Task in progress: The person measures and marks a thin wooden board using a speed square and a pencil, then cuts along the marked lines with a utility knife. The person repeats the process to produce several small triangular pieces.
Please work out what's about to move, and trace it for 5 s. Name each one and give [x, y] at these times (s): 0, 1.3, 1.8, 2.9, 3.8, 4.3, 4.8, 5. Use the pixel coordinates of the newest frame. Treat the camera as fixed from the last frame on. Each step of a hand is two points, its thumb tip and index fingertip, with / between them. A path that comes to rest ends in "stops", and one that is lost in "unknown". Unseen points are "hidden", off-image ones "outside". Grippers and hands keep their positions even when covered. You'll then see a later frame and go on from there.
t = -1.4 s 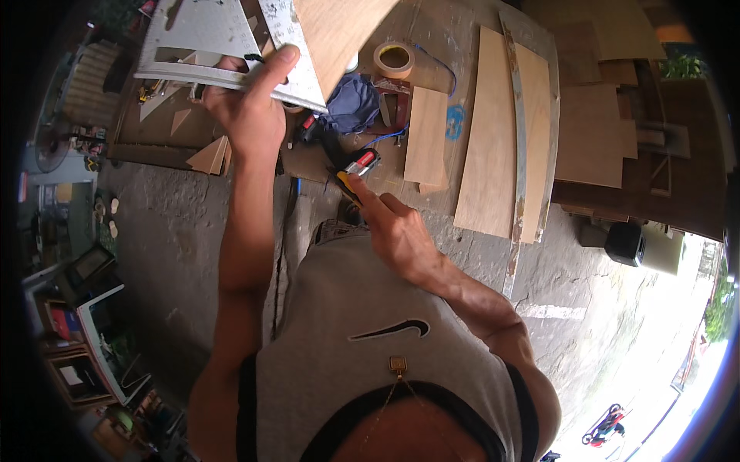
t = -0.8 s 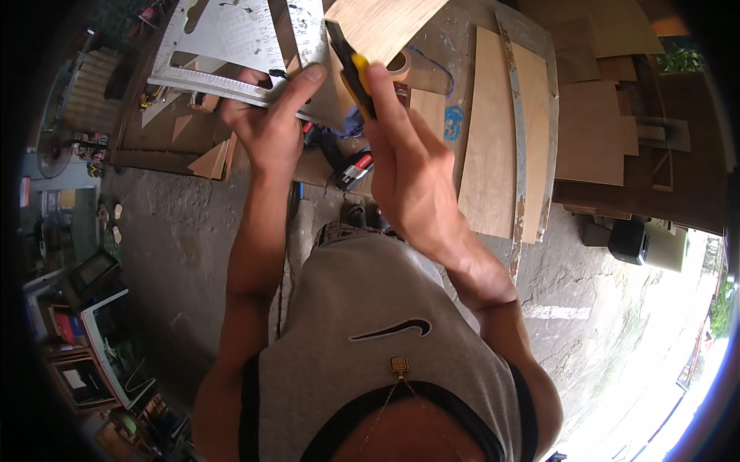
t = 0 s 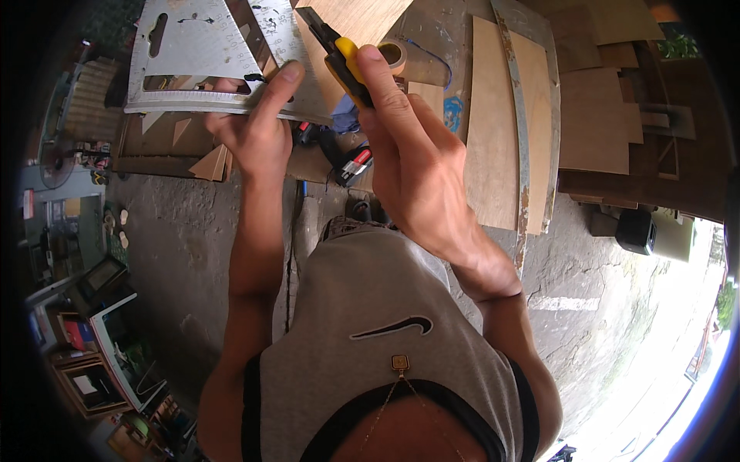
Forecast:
metal speed square: [208, 60] [187, 49] [195, 55] [218, 32] [287, 66] [355, 101] stops
yellow and black utility knife: [345, 66] [336, 95] [358, 83] [360, 160] [462, 147] [495, 194] [518, 166] [551, 207]
thin plywood strip: [353, 21] [328, 17] [333, 22] [346, 32] [457, 92] [493, 139] [497, 153] [470, 146]
left hand: [293, 68]/[265, 73] [269, 65]/[246, 50] [260, 73]/[241, 60] [272, 46]/[246, 32] [271, 86]/[288, 79] [352, 114]/[340, 107] [486, 138]/[460, 97] [453, 145]/[414, 124]
right hand: [372, 120]/[364, 55] [382, 171]/[364, 97] [395, 154]/[396, 84] [394, 220]/[381, 160] [470, 106]/[445, 110] [498, 160]/[478, 167] [514, 180]/[508, 184] [521, 214]/[533, 208]

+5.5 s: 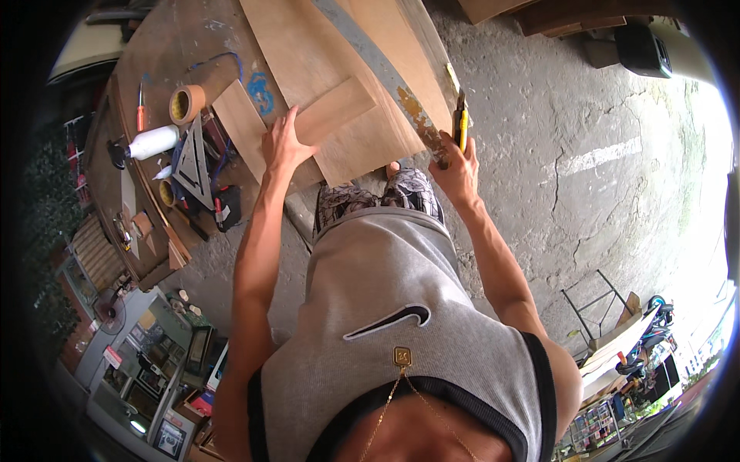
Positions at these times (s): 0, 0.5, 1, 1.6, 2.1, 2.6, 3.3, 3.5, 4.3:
yellow and black utility knife: [460, 125] [409, 157] [406, 135] [397, 128] [398, 126] stops
thin plywood strip: [321, 118] [350, 127] stops
long metal ruler: [384, 72] [344, 89] [347, 95] stops
left hand: [317, 148]/[297, 108] [350, 98]/[313, 77] [354, 92]/[328, 71] [354, 91]/[331, 70] [350, 91]/[330, 71] [347, 91]/[328, 72] [348, 93]/[330, 71] [349, 92]/[328, 72] [341, 64]/[314, 65]
right hand: [436, 163]/[442, 133] [387, 190]/[394, 163] [381, 160]/[388, 142] [370, 159]/[383, 135] stops

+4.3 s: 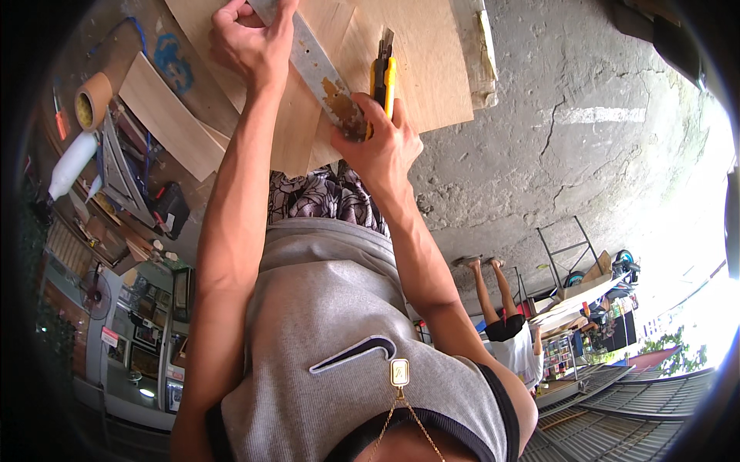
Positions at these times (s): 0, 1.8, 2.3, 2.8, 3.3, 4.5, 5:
yellow and black utility knife: [384, 79] [318, 23] [351, 77] [319, 9] [331, 45] [408, 52] [348, 38]
long metal ruler: [305, 52] [331, 73] [335, 76] [334, 72] [336, 70] outside outside
left hand: outside [317, 72]/[277, 7] [318, 74]/[272, 5] [318, 71]/[272, 4] [320, 70]/[278, 6] [304, 58]/[292, 40] [311, 65]/[298, 48]
right hand: [341, 133]/[354, 99] [338, 46]/[327, 11] [379, 129]/[366, 71] [340, 49]/outside [358, 90]/[342, 42] [411, 44]/[403, 28] [317, 11]/[342, 3]

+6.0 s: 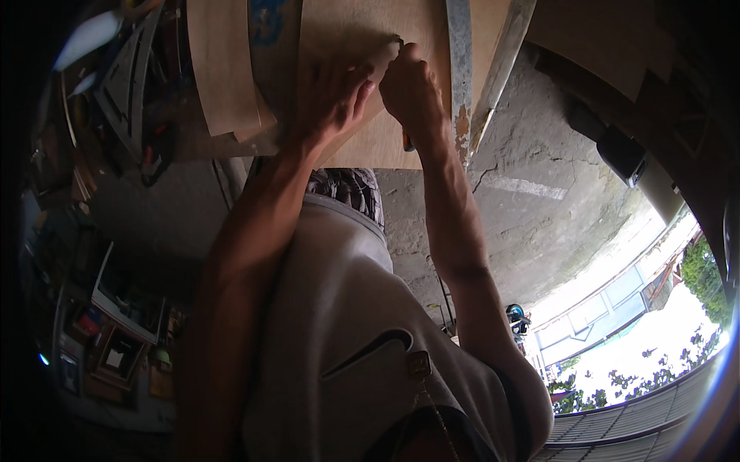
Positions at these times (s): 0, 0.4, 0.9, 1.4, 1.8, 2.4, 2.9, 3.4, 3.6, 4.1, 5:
yellow and black utility knife: [406, 97] [398, 123] [395, 142] [403, 85] [405, 90] [394, 119] [385, 138] [385, 198] [394, 123] [369, 76] [369, 76]
thin plywood strip: [361, 97] [360, 99] [357, 99] [357, 97] [352, 97] [342, 105] [341, 103] [344, 85] [315, 114] [243, 170] [102, 272]
left hand: [367, 85]/[368, 72] [365, 84]/[361, 70] [368, 82]/[366, 67] [366, 84]/[364, 67] [362, 83]/[360, 69] [353, 83]/[350, 71] [362, 83]/[358, 63] [366, 94]/[342, 46] [330, 83]/[316, 50] [225, 130]/[220, 70] [84, 191]/[64, 169]
right hand: [389, 79]/[407, 67] [387, 100]/[401, 97] [387, 135]/[398, 135] [395, 59]/[406, 63] [389, 54]/[405, 65] [378, 89]/[394, 91] [376, 132]/[389, 132] [386, 177]/[394, 160] [381, 125]/[399, 102] [248, 156]/[256, 108] [122, 291]/[107, 229]

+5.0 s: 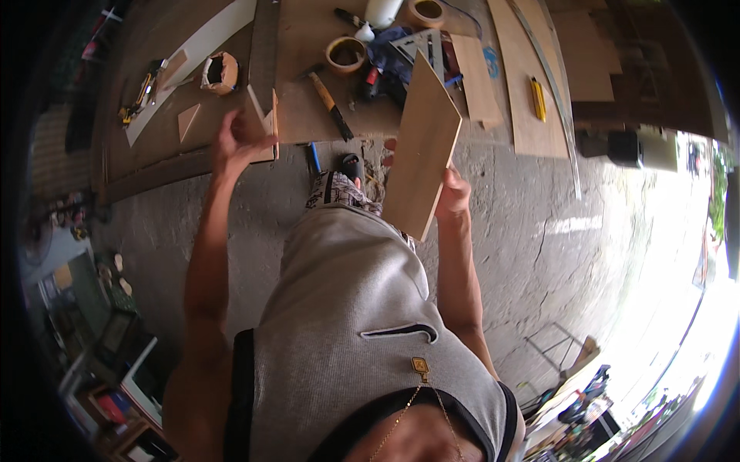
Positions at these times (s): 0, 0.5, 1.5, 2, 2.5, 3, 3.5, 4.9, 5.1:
thin plywood strip: [422, 148] [356, 297] [157, 354] [177, 383] [226, 450] [258, 459] [294, 428] [533, 140] [533, 141]
long plywood triangle: [259, 115] [378, 230] [136, 300] [153, 344] [211, 413] [237, 422] [275, 388] [510, 128] [507, 133]
left hand: [276, 143]/[250, 107] [394, 281]/[388, 191] [137, 308]/[111, 244] [135, 351]/[115, 303] [172, 402]/[165, 394] [197, 409]/[192, 403] [242, 377]/[245, 367] [499, 124]/[498, 120] [497, 125]/[497, 120]
right hand: [450, 174]/[405, 133] [376, 301]/[374, 228] [177, 359]/[157, 294] [177, 358]/[180, 341] [232, 417]/[239, 409] [257, 429]/[261, 420] [294, 403]/[304, 380] [521, 135]/[522, 117] [517, 137]/[522, 125]

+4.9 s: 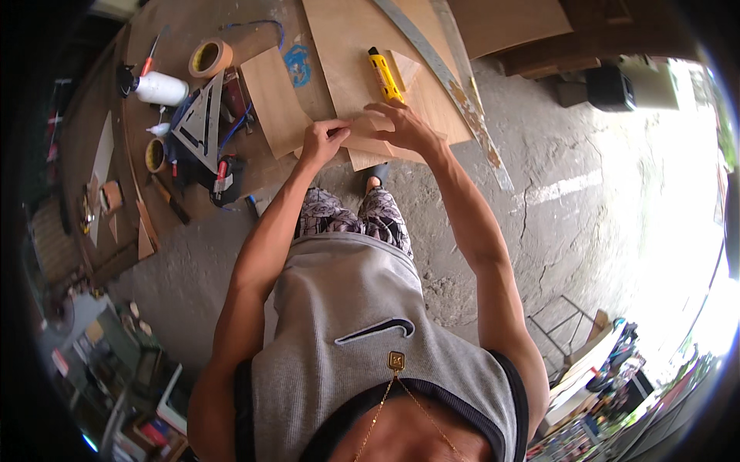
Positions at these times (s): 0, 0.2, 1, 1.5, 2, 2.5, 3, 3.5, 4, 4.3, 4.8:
yellow and black utility knife: [385, 77] [385, 77] [385, 77] [385, 77] [407, 103] [393, 132] [377, 127] [374, 125] [381, 126] [386, 127] [372, 123]
long plywood triangle: [361, 131] [360, 139] [365, 143] [367, 149] [369, 148] [365, 143] [360, 143] [359, 144] [366, 145] [367, 143] [361, 144]
left hand: [347, 131]/[348, 125] [344, 133]/[345, 126] [357, 146]/[358, 131] [365, 151]/[364, 141] stops
right hand: [376, 136]/[369, 111] [376, 137]/[380, 119] [376, 147]/[380, 140] [378, 113]/[387, 103] [405, 90]/[399, 88] [389, 134]/[397, 129] [374, 138]/[375, 128] [378, 134]/[376, 129] [418, 200]/[409, 189] [391, 138]/[386, 124] [376, 132]/[373, 125]

